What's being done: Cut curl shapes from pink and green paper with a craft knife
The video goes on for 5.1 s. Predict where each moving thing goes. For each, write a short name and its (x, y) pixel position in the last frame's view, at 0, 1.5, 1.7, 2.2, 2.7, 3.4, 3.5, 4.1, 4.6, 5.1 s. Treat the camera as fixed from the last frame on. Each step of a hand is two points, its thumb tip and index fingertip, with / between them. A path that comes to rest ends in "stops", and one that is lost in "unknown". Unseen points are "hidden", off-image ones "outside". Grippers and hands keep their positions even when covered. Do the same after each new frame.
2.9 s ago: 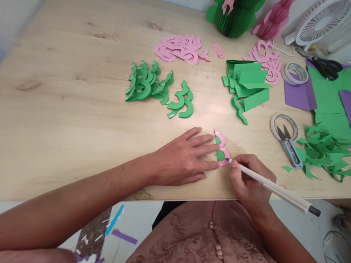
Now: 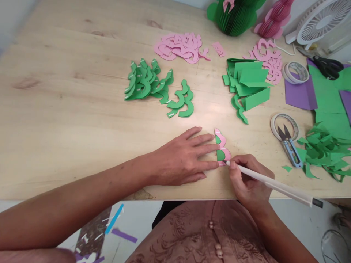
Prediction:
white pen: (273, 183) (280, 179) (277, 181) (239, 173) (234, 171) (238, 170) stops
left hand: (205, 173)/(221, 165) (206, 174)/(220, 167) (210, 172)/(217, 161) (206, 148)/(210, 148) (208, 143)/(212, 142) (216, 142)/(218, 140) (217, 142)/(217, 142) (209, 151)/(207, 151) (207, 146)/(208, 151) (210, 148)/(209, 148)
right hand: (233, 162)/(231, 165) (243, 155)/(241, 150) (247, 153)/(242, 145) (229, 155)/(229, 147) (232, 154)/(230, 148) (237, 156)/(235, 148) (237, 156)/(234, 147) (240, 157)/(238, 148) (239, 157)/(237, 148) (238, 159)/(236, 149)

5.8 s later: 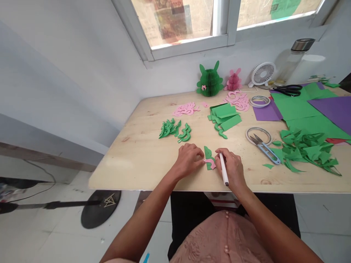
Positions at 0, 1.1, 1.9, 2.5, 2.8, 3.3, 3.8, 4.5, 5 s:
white pen: (224, 168) (224, 169) (224, 168) (227, 164) (224, 159) (221, 152) (203, 150) stops
pink curl-shaped paper template: (211, 162) (209, 165) (186, 151) (171, 142) stops
scalloped green paper piece: (208, 156) (208, 156) (208, 156) (210, 157) (213, 156) (205, 143) (189, 126) (204, 130) (204, 131)
left hand: (204, 161)/(203, 160) (200, 162)/(199, 164) (183, 141)/(186, 141) (202, 149)/(209, 148) (201, 148)/(205, 149) (191, 141)/(195, 143) (180, 124)/(180, 123) (192, 125)/(194, 121) (199, 128)/(196, 131)
right hand: (217, 157)/(215, 154) (217, 157)/(215, 154) (217, 157)/(215, 152) (219, 154)/(218, 148) (220, 150)/(217, 145) (218, 143)/(214, 139) (208, 138)/(202, 137) (205, 130)/(208, 140) (205, 131)/(207, 141)

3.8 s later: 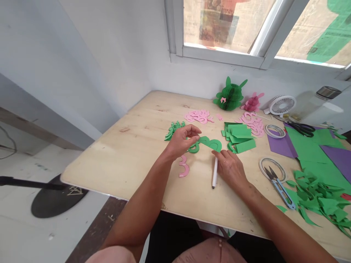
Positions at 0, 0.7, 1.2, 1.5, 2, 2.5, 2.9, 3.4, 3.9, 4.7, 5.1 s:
scalloped green paper piece: (210, 143) (226, 152) (225, 152) (221, 151) (222, 145) (222, 143) (221, 142) (231, 134) (224, 130) (225, 132) (225, 134)
blue-handled thread snips: (280, 188) (280, 188) (280, 188) (280, 188) (278, 182) (274, 181) (280, 176) (247, 170) (227, 152) stops
left hand: (200, 138)/(200, 136) (217, 144)/(216, 139) (222, 148)/(216, 150) (220, 148)/(214, 149) (217, 145)/(209, 145) (216, 144)/(208, 144) (215, 144)/(207, 144) (221, 137)/(216, 137) (219, 135)/(211, 135) (222, 135)/(215, 137) (223, 136)/(216, 139)
right hand: (221, 158)/(213, 155) (227, 152)/(225, 163) (225, 153)/(224, 164) (226, 154)/(222, 159) (275, 179)/(275, 175) (274, 185)/(278, 180) (278, 180)/(280, 176) (246, 164)/(241, 162) (227, 145)/(220, 150) (226, 148)/(221, 153) (227, 146)/(222, 154)

